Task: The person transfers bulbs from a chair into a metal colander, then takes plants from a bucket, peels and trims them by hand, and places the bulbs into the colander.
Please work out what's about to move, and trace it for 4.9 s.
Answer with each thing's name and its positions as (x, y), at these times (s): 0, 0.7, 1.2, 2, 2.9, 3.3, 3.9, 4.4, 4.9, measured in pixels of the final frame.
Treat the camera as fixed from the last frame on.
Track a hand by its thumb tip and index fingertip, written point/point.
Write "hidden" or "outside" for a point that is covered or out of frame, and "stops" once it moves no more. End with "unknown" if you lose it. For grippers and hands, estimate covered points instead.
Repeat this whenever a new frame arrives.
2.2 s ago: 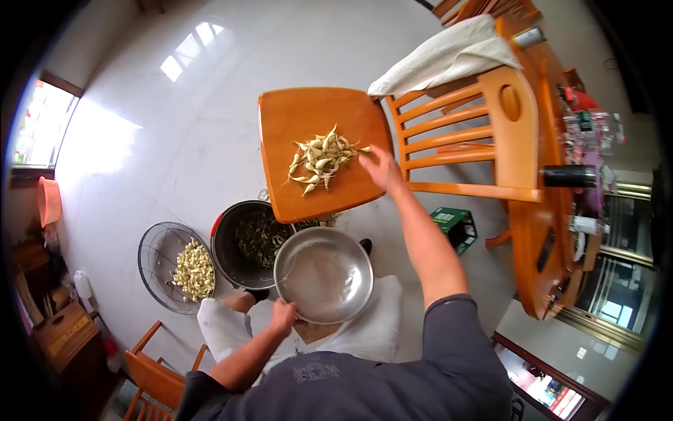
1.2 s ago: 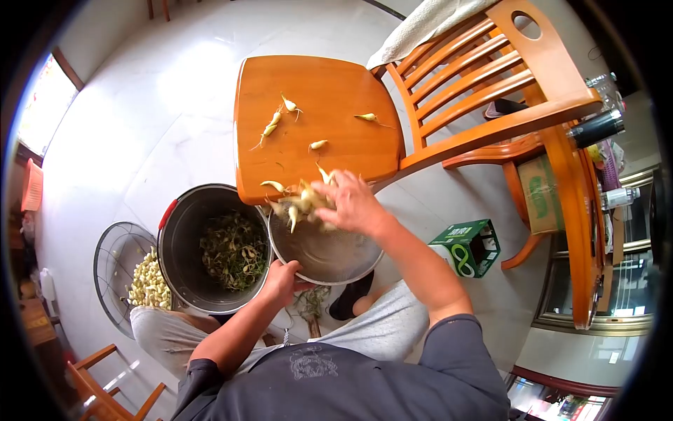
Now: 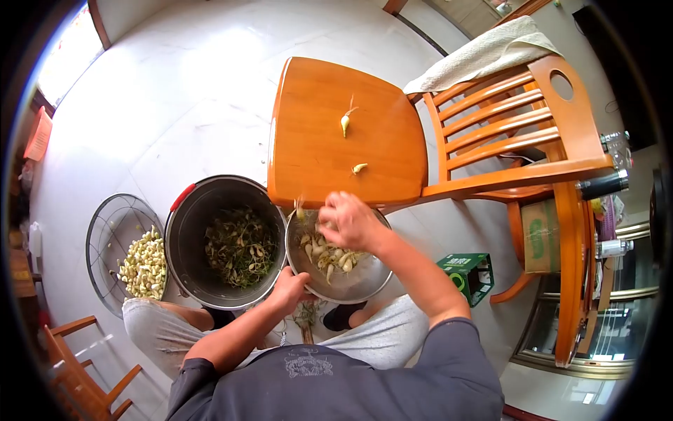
metal mesh colander: (340, 250) (339, 263) (335, 302) (347, 142) stops
small bulb with thin stem: hidden hidden hidden hidden (249, 236) (276, 255) (275, 270) (267, 249) (296, 258)
left hand: (309, 278)/(313, 269) (306, 294)/(311, 285) (290, 342)/(293, 324) (241, 190)/(244, 192) (245, 247)/(243, 238) (274, 264)/(276, 249) (270, 272)/(271, 274) (266, 240)/(274, 240) (292, 265)/(295, 246)
right hand: (322, 229)/(327, 220) (348, 164)/(350, 161) (400, 299)/(405, 282) (284, 277)/(282, 269) (247, 247)/(252, 243) (275, 255)/(279, 255) (315, 267)/(316, 272) (308, 279)/(310, 271) (309, 265)/(307, 262)

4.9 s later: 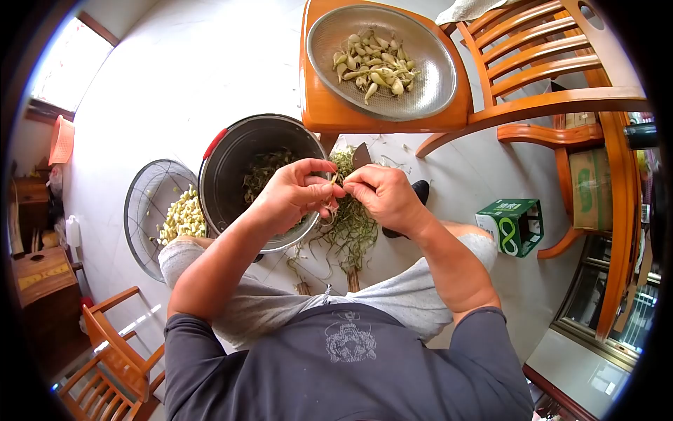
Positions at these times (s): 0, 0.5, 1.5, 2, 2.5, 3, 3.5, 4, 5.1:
small bulb with thin stem: (334, 180) (318, 159) hidden hidden hidden hidden hidden hidden hidden
pale bulb with curved stalk: hidden hidden hidden (272, 179) (292, 199) (306, 208) (291, 174) hidden hidden
left hand: (331, 186)/(334, 169) (324, 160)/(329, 147) (293, 191)/(297, 186) (271, 188)/(262, 182) (295, 202)/(293, 196) (301, 214)/(299, 211) (290, 148)/(304, 156) (366, 42)/(356, 45) (268, 182)/(267, 183)
right hand: (350, 186)/(348, 184) (373, 200)/(364, 188) (350, 221)/(348, 204) (324, 207)/(319, 181) (304, 201)/(301, 201) (344, 192)/(343, 194) (360, 229)/(366, 226) (355, 235)/(354, 222) (365, 149)/(367, 128)

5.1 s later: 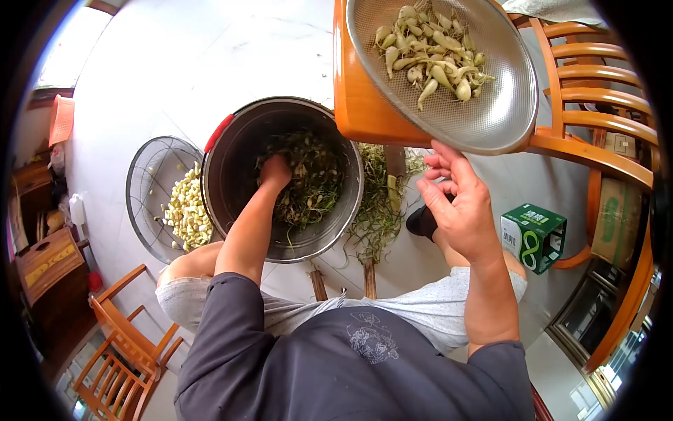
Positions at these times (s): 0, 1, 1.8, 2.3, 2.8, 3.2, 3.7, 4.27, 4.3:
white bulb with green stalk: hidden (332, 257) (365, 267) (388, 279) (374, 258) (375, 272) (408, 264) (389, 258) (389, 259)
bulb with brownish skin: hidden hidden (383, 241) (389, 253) (407, 242) (406, 237) (423, 233) (425, 250) (424, 249)
left hand: (283, 167)/(282, 167) (327, 261)/(319, 259) (341, 242)/(346, 244) (365, 266)/(369, 263) (376, 268)/(380, 265) (370, 286)/(365, 294) (396, 270)/(392, 266) stops
right hand: (421, 184)/(427, 152) (325, 268)/(326, 252) (363, 252)/(360, 243) (379, 263)/(370, 250) (394, 251)/(391, 249) (404, 244)/(405, 236) (406, 236)/(402, 241) (408, 259)/(401, 255) (407, 259)/(400, 255)

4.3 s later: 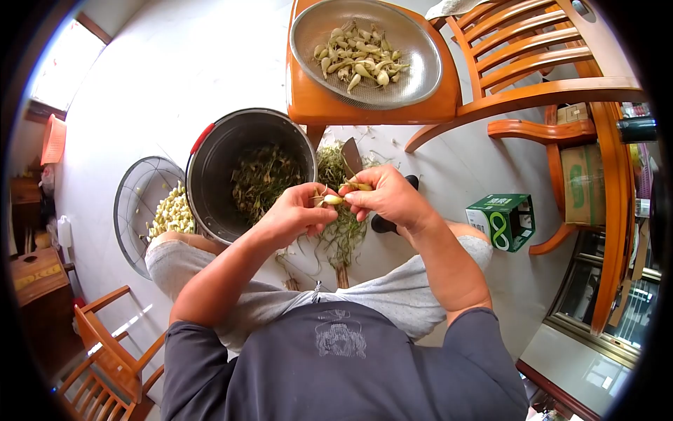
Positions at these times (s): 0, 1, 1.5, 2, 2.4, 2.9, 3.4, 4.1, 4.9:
bulb with brownish skin: (361, 186) (377, 185) (385, 184) (356, 187) (335, 197) (341, 156) hidden hidden hidden
left hand: (338, 208)/(336, 206) (366, 59)/(359, 70) (380, 187)/(375, 190) (354, 195)/(343, 197) (342, 204)/(339, 196) (359, 159)/(342, 162) (278, 93)/(269, 107) (263, 174)/(258, 173) (270, 208)/(278, 208)
right hand: (347, 195)/(342, 196) (349, 192)/(343, 190) (375, 158)/(366, 156) (370, 166)/(364, 167) (353, 194)/(346, 192) (354, 199)/(347, 192) (354, 223)/(355, 221) (336, 230)/(335, 220) (283, 206)/(273, 195)

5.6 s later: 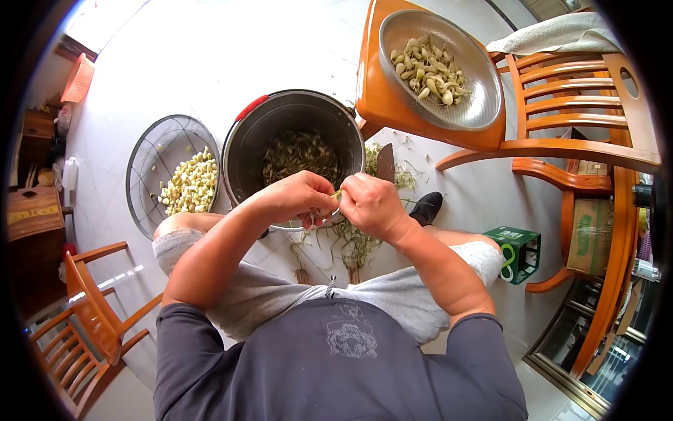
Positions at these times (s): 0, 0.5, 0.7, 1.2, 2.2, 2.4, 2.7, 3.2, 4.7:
bunch of bulbs with long green shoots: (332, 198) (328, 176) (344, 182) (359, 187) (398, 117) (475, 80) hidden hidden hidden
left hand: (335, 209)/(330, 214) (334, 192)/(341, 183) (359, 198)/(367, 177) (366, 197)/(364, 201) (415, 100)/(418, 111) (496, 54)/(485, 66) (380, 69)/(372, 81) (315, 190)/(314, 171) (308, 173)/(293, 162)
right hand: (346, 190)/(352, 190) (375, 172)/(370, 179) (383, 170)/(375, 176) (384, 200)/(378, 202) (395, 224)/(397, 222) (384, 243)/(383, 235) (390, 246)/(387, 239) (384, 235)/(378, 226) (345, 157)/(338, 154)

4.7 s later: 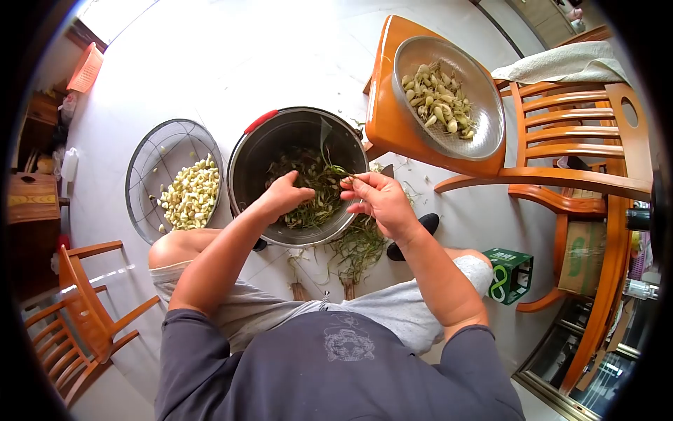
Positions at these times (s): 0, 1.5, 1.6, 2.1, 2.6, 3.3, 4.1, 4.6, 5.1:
slender green plant with small bulb: (336, 172) (379, 205) (416, 156) hidden hidden hidden hidden hidden hidden
tangled leafy bulb plant: hidden hidden hidden hidden hidden (337, 174) (340, 196) (366, 174) hidden
left hand: (315, 192)/(300, 180) (385, 194)/(383, 205) (418, 160)/(414, 175) (331, 153)/(322, 164) (302, 189)/(300, 191) (323, 168)/(326, 170) (338, 187)/(335, 195) (380, 175)/(372, 171) (398, 106)/(383, 112)
right hand: (354, 181)/(347, 177) (391, 237)/(381, 228) (392, 246)/(385, 242) (379, 271)/(385, 267) (374, 261)/(376, 250) (339, 194)/(332, 184) (351, 202)/(347, 202) (378, 204)/(370, 205) (393, 247)/(400, 248)

